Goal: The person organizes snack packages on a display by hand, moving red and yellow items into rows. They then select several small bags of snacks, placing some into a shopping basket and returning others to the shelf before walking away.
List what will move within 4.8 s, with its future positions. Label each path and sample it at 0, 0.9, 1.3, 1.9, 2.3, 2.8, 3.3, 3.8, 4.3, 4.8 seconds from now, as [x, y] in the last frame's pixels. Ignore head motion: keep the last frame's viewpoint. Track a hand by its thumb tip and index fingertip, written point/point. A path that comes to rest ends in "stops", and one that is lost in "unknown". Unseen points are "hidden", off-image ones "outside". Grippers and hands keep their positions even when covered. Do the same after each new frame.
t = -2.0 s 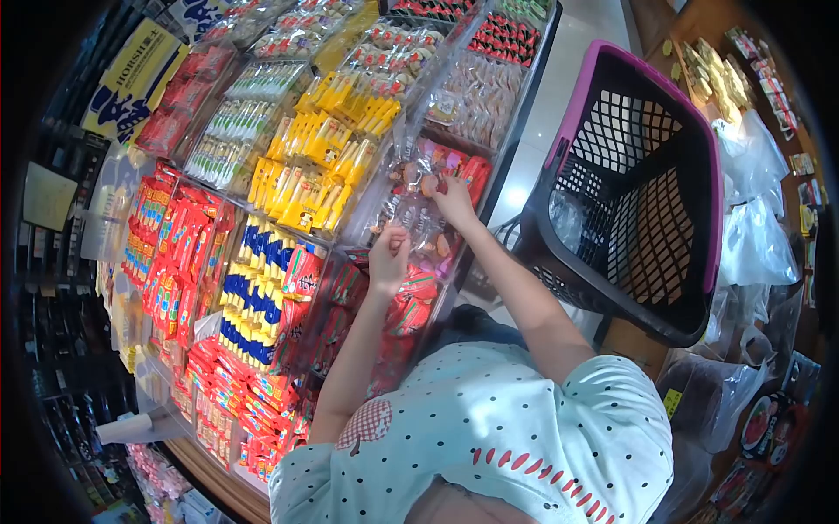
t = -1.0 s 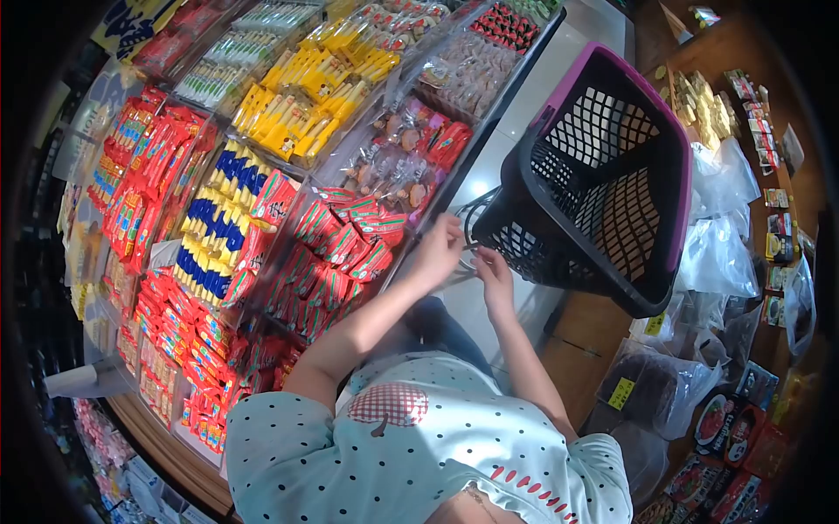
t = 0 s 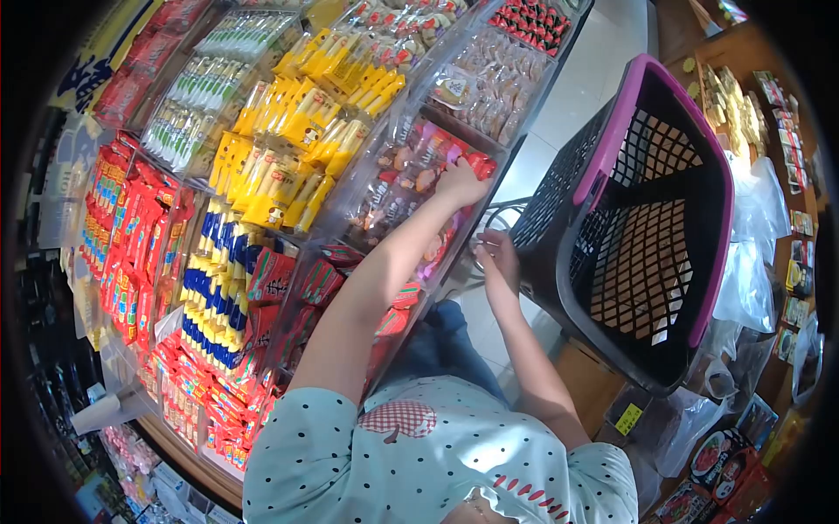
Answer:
red snack packet: [475, 161] [482, 160] [454, 186] [339, 384] [336, 430] [318, 380] hidden hidden hidden hidden
red snack packet: [485, 168] [493, 165] [470, 192] [348, 382] [351, 389] [320, 371] hidden hidden hidden hidden
left hand: [491, 184]/[456, 160] [493, 191]/[474, 177] [447, 246]/[437, 227] [348, 432]/[335, 418] [343, 460]/[332, 458] [330, 421]/[304, 416] [322, 440]/[311, 433] [424, 234]/[418, 218] [433, 177]/[414, 162] [425, 167]/[409, 156]
right hand: [476, 248]/[483, 231] [478, 254]/[481, 238] [451, 255]/[450, 234] [363, 441]/[338, 419] [354, 448]/[332, 426] [328, 424]/[314, 411] [340, 443]/[334, 436] [457, 245]/[463, 224] [447, 196]/[466, 177] [444, 184]/[469, 166]

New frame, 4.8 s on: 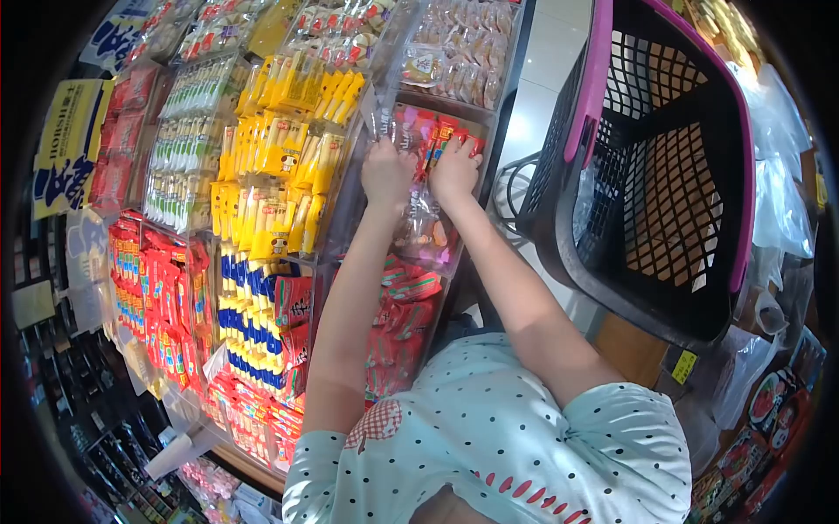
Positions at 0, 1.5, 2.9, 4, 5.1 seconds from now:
red snack packet: [446, 139] [445, 136] [398, 274] [362, 443] [361, 436]
red snack packet: [469, 143] [460, 133] [451, 124] [354, 421] [369, 432]
clear-wrapped brown snacks: [391, 138] [404, 149] hidden hidden hidden
left hand: [412, 155]/[392, 149] [420, 173]/[417, 160] [417, 297]/[420, 273] [370, 445]/[358, 448] [378, 437]/[353, 441]
right hand: [439, 166]/[460, 140] [453, 148]/[470, 120] [445, 135]/[458, 123] [360, 436]/[343, 428] [388, 437]/[375, 435]

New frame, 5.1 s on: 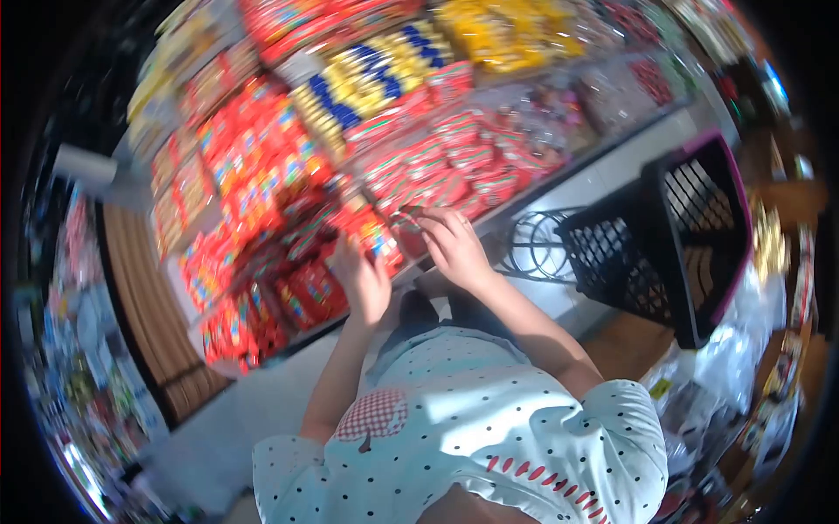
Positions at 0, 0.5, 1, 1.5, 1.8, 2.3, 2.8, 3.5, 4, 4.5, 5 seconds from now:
bunch of red snack packets: hidden [580, 114] [580, 114] [580, 114] [580, 114] [566, 104] [576, 108] [619, 110] [618, 120] [526, 118] [352, 227]
clear-wrapped brown snacks: hidden [594, 97] [579, 97] [572, 98] [570, 102] [581, 76] [580, 80] [568, 105] [575, 104] hidden hidden
left hand: [381, 255]/[356, 234] [570, 138]/[580, 116] [570, 104]/[567, 83] [566, 110]/[559, 89] [569, 112]/[561, 97] [578, 82]/[575, 67] [579, 85]/[576, 66] [574, 102]/[565, 83] [582, 102]/[580, 79] [528, 114]/[519, 104] [360, 243]/[333, 226]
right hand: [428, 238]/[422, 221] [588, 146]/[594, 139] [574, 124]/[581, 125] [568, 121]/[579, 126] [572, 127]/[577, 128] [559, 102]/[577, 105] [564, 106]/[585, 103] [608, 107]/[643, 112] [605, 113]/[638, 122] [529, 113]/[532, 94] [342, 233]/[339, 216]

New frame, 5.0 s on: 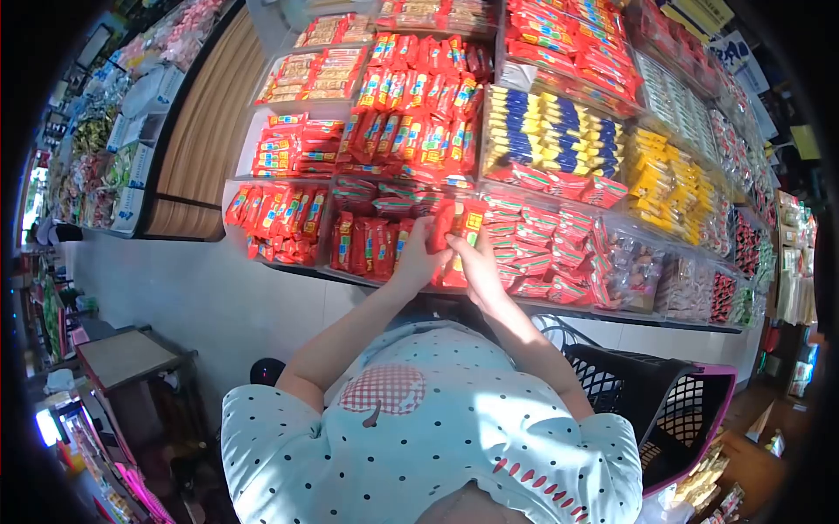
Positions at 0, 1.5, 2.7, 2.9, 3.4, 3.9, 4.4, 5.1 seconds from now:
bunch of red snack packets: [458, 236] [424, 130] hidden hidden hidden hidden hidden hidden
left hand: [454, 253]/[443, 220] [416, 169]/[417, 133] [453, 330]/[462, 327] [489, 371]/[497, 370] [507, 388]/[507, 387] [472, 384]/[473, 381] [509, 388]/[513, 383] [500, 388]/[509, 388]
right hand: [452, 237]/[458, 220] [425, 137]/[437, 127] [522, 360]/[527, 353] [528, 402]/[534, 398] [528, 402]/[526, 397] [547, 380]/[548, 373] [550, 385]/[556, 381] [531, 384]/[532, 385]

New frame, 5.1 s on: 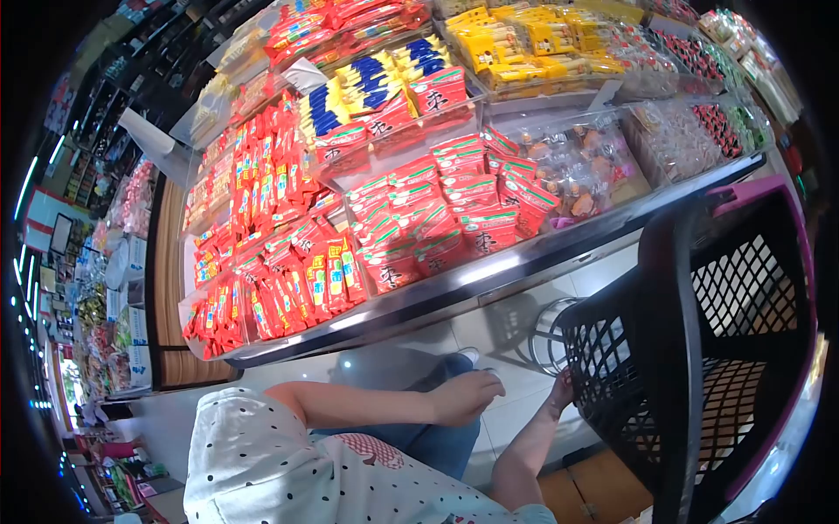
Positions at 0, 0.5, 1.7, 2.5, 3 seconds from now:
left hand: [489, 401]/[501, 395] [417, 435]/[427, 432] [170, 380]/[162, 377] [126, 426]/[111, 423] [169, 389]/[169, 378]
right hand: [577, 376]/[579, 376] [531, 371]/[533, 369] [405, 405]/[405, 401] [377, 413]/[377, 409] [329, 435]/[333, 433]

